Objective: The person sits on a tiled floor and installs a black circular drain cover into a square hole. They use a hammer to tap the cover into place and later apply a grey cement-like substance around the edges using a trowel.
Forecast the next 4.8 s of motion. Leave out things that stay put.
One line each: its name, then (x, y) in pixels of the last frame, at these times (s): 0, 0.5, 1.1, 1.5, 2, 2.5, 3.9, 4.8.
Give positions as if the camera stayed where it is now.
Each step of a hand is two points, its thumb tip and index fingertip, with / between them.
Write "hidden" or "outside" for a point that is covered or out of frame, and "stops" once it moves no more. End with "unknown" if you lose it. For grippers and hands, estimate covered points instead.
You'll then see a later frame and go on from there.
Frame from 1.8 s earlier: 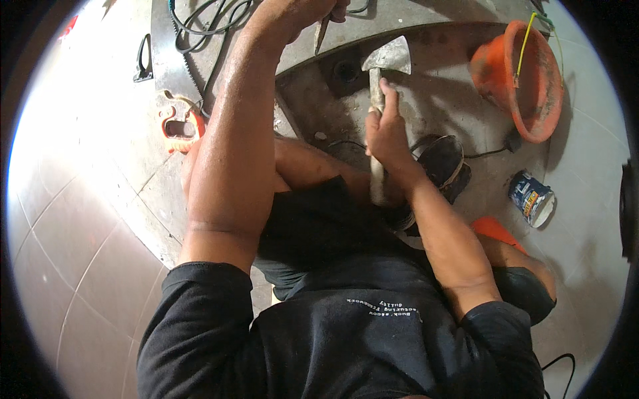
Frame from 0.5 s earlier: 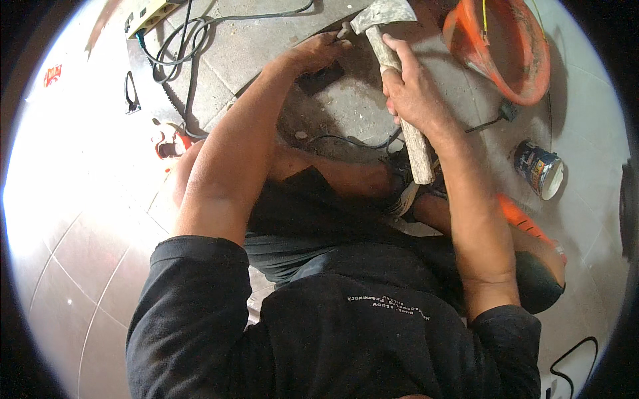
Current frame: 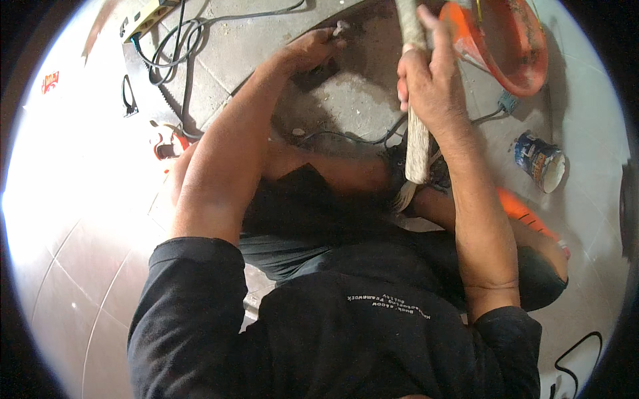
wooden-handled hatchet hammer: (415, 65) (407, 88) (397, 89) (334, 107) (335, 103) (335, 104) (441, 72) (441, 72)
metal chisel: (334, 34) (334, 40) (316, 46) (242, 41) (235, 36) (227, 43) hidden (159, 62)
left hand: (343, 45)/(336, 45) (350, 47)/(335, 41) (350, 38)/(326, 50) outside/(266, 13) outside/(261, 7) outside/(257, 4) (197, 27)/(191, 25) (344, 16)/(338, 5)
right hand: (410, 51)/(411, 16) (401, 67)/(406, 35) (391, 82)/(399, 47) (330, 105)/(332, 75) (334, 105)/(334, 73) (332, 99)/(328, 73) (311, 89)/(316, 90) (401, 34)/(395, 38)

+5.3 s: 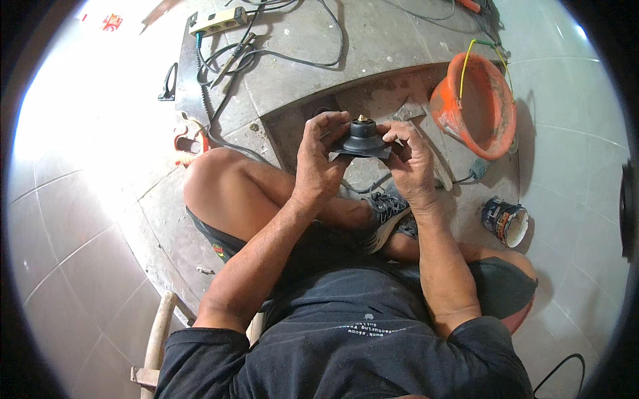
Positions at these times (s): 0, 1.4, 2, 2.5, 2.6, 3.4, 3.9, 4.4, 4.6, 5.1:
black square drain cover: (361, 143) (403, 147) (350, 155) (328, 121) (332, 122) (323, 116) stops
left hand: (358, 154)/(342, 117) (381, 135)/(392, 129) (345, 151)/(339, 153) (309, 128)/(305, 127) (310, 124)/(310, 127) (298, 128)/(296, 130) (291, 122)/(290, 120) (312, 132)/(303, 109) stops
right hand: (379, 150)/(387, 136) (425, 145)/(432, 122) (365, 152)/(375, 157) (343, 125)/(348, 118) (346, 123)/(351, 117) (344, 115)/(347, 105) (345, 117)/(349, 102) stops

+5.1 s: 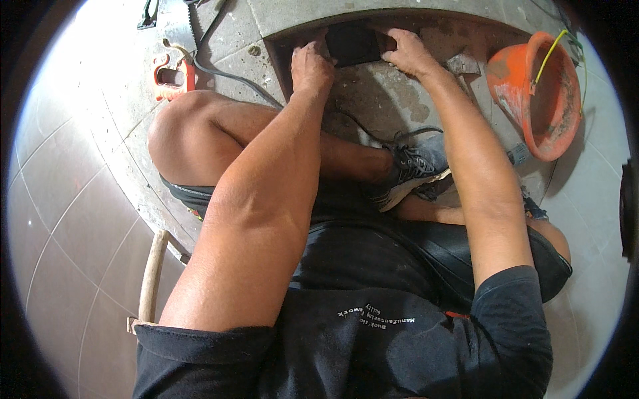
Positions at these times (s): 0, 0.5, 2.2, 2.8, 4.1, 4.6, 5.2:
left hand: (333, 61)/(323, 34) (333, 61)/(327, 33) (335, 62)/(325, 42) (335, 61)/(324, 50) (338, 60)/(326, 52) stops
right hand: (382, 53)/(385, 34) (381, 52)/(385, 34) (391, 55)/(373, 42) (387, 55)/(369, 40) (387, 55)/(369, 47) stops

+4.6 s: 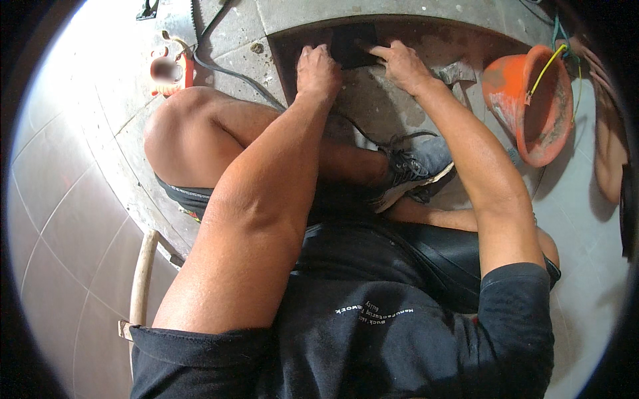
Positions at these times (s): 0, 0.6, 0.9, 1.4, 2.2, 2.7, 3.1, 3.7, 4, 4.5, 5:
right hand: (388, 62)/(371, 50) (385, 60)/(370, 51) (386, 56)/(380, 41) (383, 57)/(382, 49) (385, 57)/(384, 41) (381, 57)/(381, 39) (378, 56)/(381, 40) (381, 57)/(384, 44) (378, 56)/(383, 46) (378, 56)/(388, 41) (377, 55)/(387, 39)

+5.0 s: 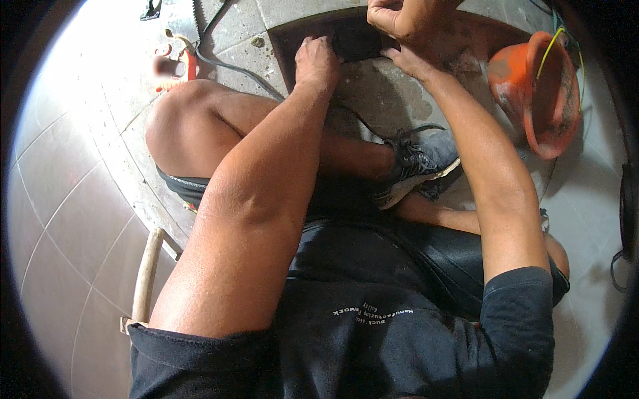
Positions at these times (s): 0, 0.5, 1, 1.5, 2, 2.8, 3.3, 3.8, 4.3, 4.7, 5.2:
left hand: (336, 57)/(329, 46) (335, 57)/(328, 42) (328, 52)/(322, 44) (318, 48)/(304, 49) (227, 20)/(225, 15) (256, 41)/(243, 38) (260, 39)/(245, 36) (260, 39)/(247, 36) (348, 91)/(343, 67) (347, 90)/(335, 56) (347, 88)/(335, 57)
right hand: (380, 50)/(390, 34) (383, 52)/(384, 34) (392, 53)/(396, 33) (395, 87)/(401, 88) (381, 87)/(381, 84) (385, 92)/(390, 99) (386, 94)/(391, 99) (388, 94)/(393, 98) (384, 76)/(384, 47) (387, 81)/(381, 59) (384, 82)/(382, 60)

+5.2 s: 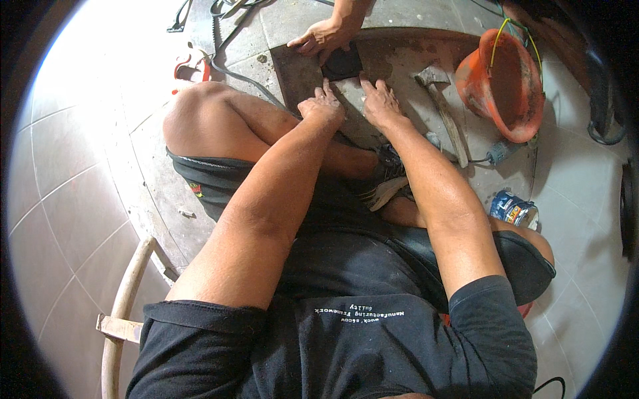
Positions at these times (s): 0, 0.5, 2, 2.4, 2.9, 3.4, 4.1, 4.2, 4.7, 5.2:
left hand: (333, 106)/(323, 80) (340, 109)/(320, 79) (335, 107)/(321, 80) (336, 108)/(322, 80) (336, 110)/(322, 81) (337, 109)/(323, 80) (334, 109)/(322, 81) (335, 109)/(321, 80) (329, 81)/(315, 61) (331, 82)/(317, 66)
right hand: (366, 100)/(364, 82) (368, 99)/(363, 79) (367, 102)/(362, 75) (368, 102)/(363, 75) (370, 101)/(362, 76) (368, 102)/(362, 76) (367, 100)/(362, 76) (367, 100)/(362, 76) (361, 74)/(364, 58) (361, 71)/(359, 53)

